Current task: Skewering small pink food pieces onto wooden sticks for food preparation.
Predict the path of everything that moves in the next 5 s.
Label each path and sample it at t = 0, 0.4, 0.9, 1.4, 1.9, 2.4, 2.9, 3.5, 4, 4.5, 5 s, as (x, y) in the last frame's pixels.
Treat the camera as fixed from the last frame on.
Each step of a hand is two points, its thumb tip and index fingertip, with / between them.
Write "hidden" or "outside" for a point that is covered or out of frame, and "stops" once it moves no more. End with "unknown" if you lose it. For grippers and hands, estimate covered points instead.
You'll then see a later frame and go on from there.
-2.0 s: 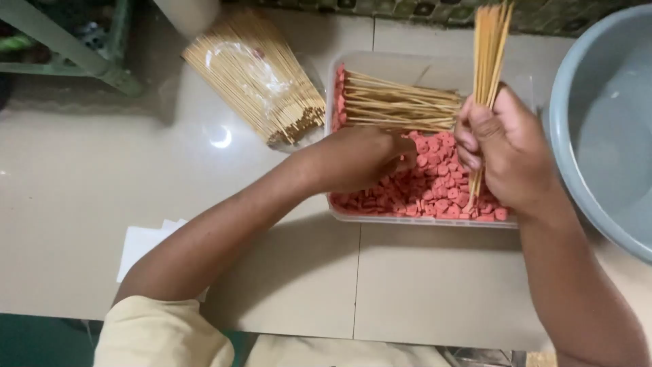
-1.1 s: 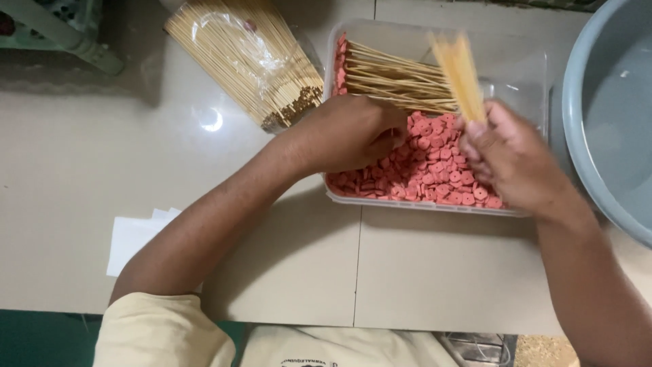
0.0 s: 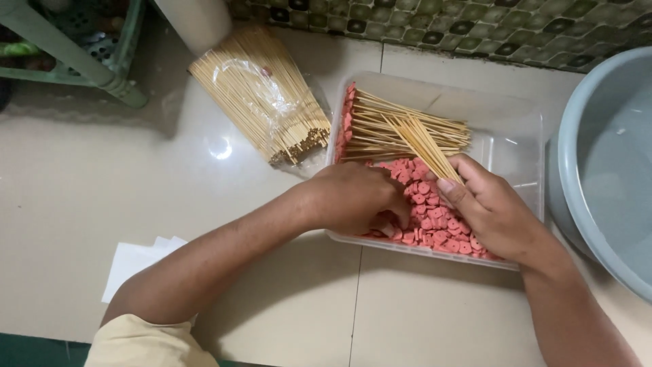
bundle of wooden skewers: (434, 158) (436, 153) (441, 149) (444, 148) (443, 146) (446, 149) (464, 143) (459, 153) (457, 151) (468, 144) (464, 147)
small pink food slice: hidden hidden hidden hidden hidden hidden (392, 87) (395, 95) (398, 98) (401, 98) (399, 103)
left hand: (395, 228)/(401, 232) (392, 222)/(397, 230) (391, 226)/(391, 229) (393, 230)/(399, 220) (398, 229)/(410, 228) (404, 219)/(406, 226) (390, 97)/(393, 85) (395, 105)/(393, 94) (396, 109)/(397, 97) (397, 111)/(401, 98) (391, 104)/(402, 99)
right hand: (439, 183)/(423, 178) (441, 179)/(429, 178) (446, 177)/(435, 168) (450, 175)/(439, 163) (448, 175)/(439, 166) (449, 174)/(440, 162) (458, 169)/(455, 157) (445, 180)/(450, 166) (449, 177)/(448, 168) (459, 168)/(455, 171) (455, 169)/(450, 159)

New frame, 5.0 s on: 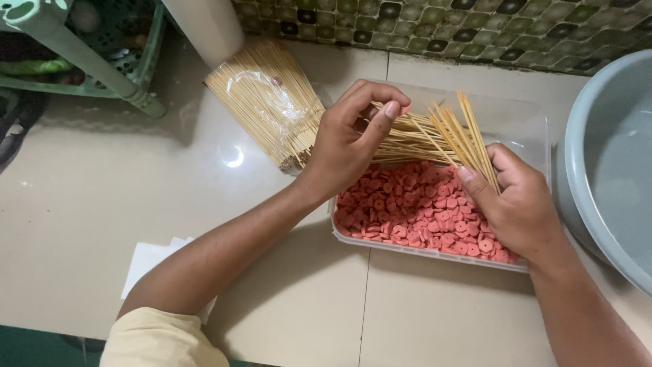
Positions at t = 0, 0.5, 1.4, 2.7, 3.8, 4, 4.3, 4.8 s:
bundle of wooden skewers: (470, 149) (472, 147) (462, 124) (429, 108) (426, 102) (425, 100) (431, 96) (411, 111)
small pink food slice: (404, 108) (407, 114) (387, 102) hidden hidden hidden hidden hidden
left hand: (396, 108)/(406, 103) (396, 109)/(407, 107) (441, 242)/(436, 234) (431, 245)/(420, 240) (430, 245)/(416, 239) (431, 247)/(416, 237) (430, 238)/(418, 235) (426, 234)/(423, 229)
right hand: (460, 171)/(456, 161) (461, 170)/(459, 168) (460, 146)/(468, 157) (440, 125)/(448, 120) (439, 120)/(449, 113) (434, 119)/(449, 115) (437, 115)/(455, 120) (412, 137)/(419, 125)

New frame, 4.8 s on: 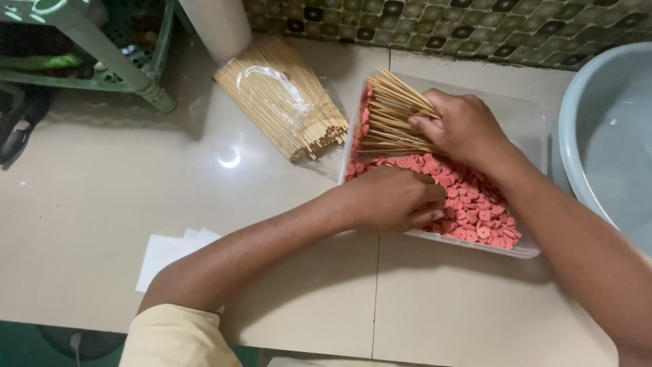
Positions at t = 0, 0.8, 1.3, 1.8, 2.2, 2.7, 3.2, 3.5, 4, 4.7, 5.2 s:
bundle of wooden skewers: (416, 102) (418, 100) (419, 102) (415, 105) (421, 99) (420, 99) (419, 98) (413, 103) (417, 97) (419, 97) (440, 118)
left hand: (436, 215)/(432, 211) (436, 214)/(430, 211) (436, 214)/(428, 212) (443, 211)/(421, 211) (436, 215)/(431, 210) (435, 214)/(428, 211) (436, 214)/(427, 212) (436, 214)/(428, 212) (436, 214)/(430, 212) (437, 215)/(429, 212) (428, 208)/(416, 204)
right hand: (417, 127)/(423, 116) (420, 110)/(422, 102) (422, 112)/(421, 108) (426, 114)/(415, 105) (417, 110)/(417, 107) (418, 108)/(418, 106) (422, 106)/(419, 105) (420, 110)/(412, 108) (417, 108)/(415, 109) (422, 111)/(422, 107) (441, 132)/(444, 140)

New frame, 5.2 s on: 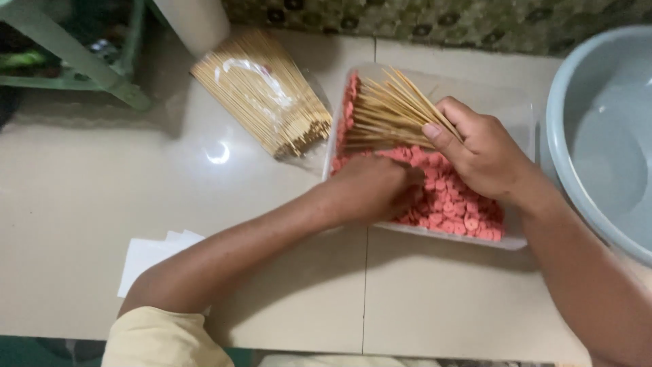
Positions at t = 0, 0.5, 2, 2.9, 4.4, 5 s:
bundle of wooden skewers: (425, 110) (415, 149) (424, 145) (453, 120) (466, 119) (466, 116)
small pink food slice: hidden hidden hidden (377, 74) (403, 89) (400, 89)
left hand: (415, 203)/(404, 198) (409, 204)/(418, 196) (427, 194)/(438, 184) (382, 74)/(384, 63) (400, 97)/(402, 85) (400, 94)/(405, 82)
right hand: (426, 125)/(429, 133) (434, 167)/(431, 162) (444, 163)/(433, 150) (453, 140)/(451, 139) (457, 139)/(460, 132) (457, 140)/(459, 131)

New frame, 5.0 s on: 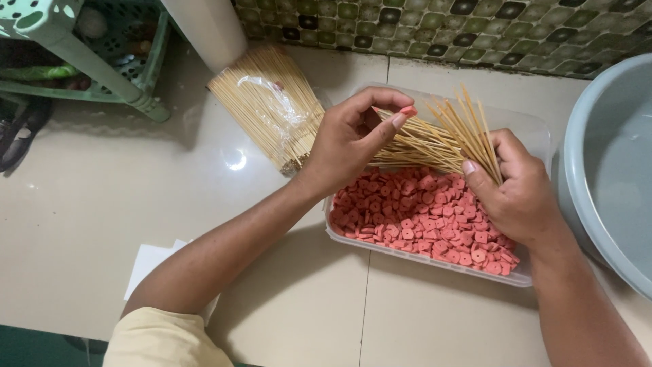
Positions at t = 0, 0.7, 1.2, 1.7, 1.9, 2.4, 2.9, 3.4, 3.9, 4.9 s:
bundle of wooden skewers: (477, 141) (478, 140) (476, 141) (468, 145) (469, 144) (467, 142) (470, 136) (426, 110) (403, 115) (427, 158)
small pink food slice: (409, 111) (411, 114) (412, 118) (407, 121) (405, 124) (406, 127) (389, 126) (373, 124) stops
left hand: (404, 119)/(410, 106) (407, 129)/(409, 110) (403, 125)/(412, 112) (403, 122)/(409, 113) (403, 125)/(409, 116) (406, 125)/(411, 113) (406, 132)/(418, 120) (432, 250)/(426, 241) (430, 249)/(424, 242) (431, 243)/(417, 240)
right hand: (466, 165)/(469, 156) (467, 164)/(472, 156) (468, 165)/(473, 158) (463, 169)/(466, 162) (465, 169)/(466, 160) (463, 169)/(464, 162) (466, 158)/(465, 162) (434, 129)/(434, 126) (412, 128)/(417, 128) (446, 186)/(457, 182)

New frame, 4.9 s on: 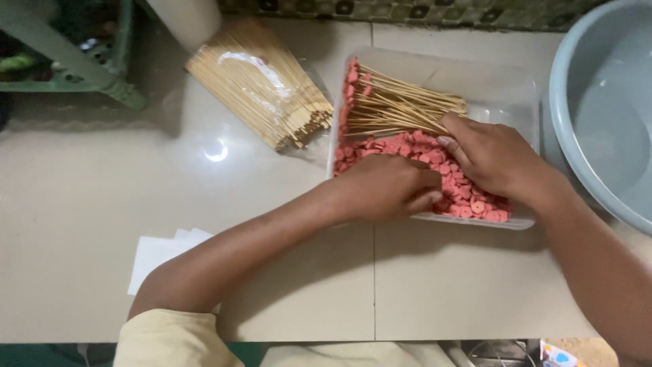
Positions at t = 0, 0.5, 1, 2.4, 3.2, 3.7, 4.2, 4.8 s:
bundle of wooden skewers: (423, 120) (429, 123) (433, 123) (466, 108) (487, 115) stops
small pink food slice: hidden hidden hidden (410, 77) (412, 75) (415, 77) (416, 83) (423, 87)
left hand: (439, 199)/(423, 199) (404, 174)/(429, 169) (392, 177)/(414, 182) (410, 82)/(416, 65) (410, 86)/(413, 68) (413, 89)/(415, 69) (416, 96)/(418, 74) (408, 99)/(415, 72)
right hand: (444, 145)/(454, 141) (448, 149)/(460, 149) (456, 150)/(461, 146) (473, 131)/(465, 114) (477, 135)/(483, 123) (474, 138)/(482, 127) (472, 137)/(476, 124) (473, 137)/(477, 124)

